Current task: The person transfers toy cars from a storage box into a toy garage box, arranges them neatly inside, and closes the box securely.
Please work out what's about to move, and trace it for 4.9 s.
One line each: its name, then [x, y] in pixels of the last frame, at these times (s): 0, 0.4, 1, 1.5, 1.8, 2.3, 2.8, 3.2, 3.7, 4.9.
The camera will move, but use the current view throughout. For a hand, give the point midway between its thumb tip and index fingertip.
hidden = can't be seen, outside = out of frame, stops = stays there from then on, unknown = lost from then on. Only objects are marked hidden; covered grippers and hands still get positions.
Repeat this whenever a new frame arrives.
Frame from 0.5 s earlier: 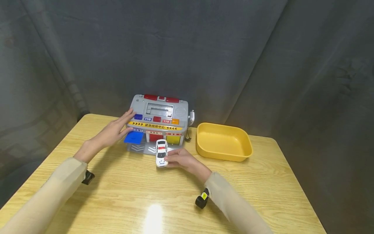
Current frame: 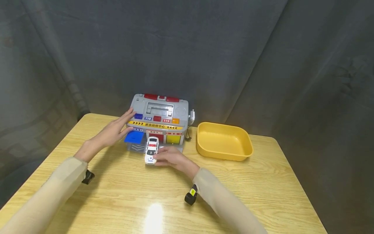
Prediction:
white toy police car: [152, 150] [143, 150] [138, 149] [137, 147] [138, 146] [138, 145] [138, 145] [138, 145] hidden hidden
right hand: [155, 157] [146, 157] [140, 154] [140, 150] [140, 149] [140, 150] [142, 149] [142, 148] [140, 150] [143, 146]

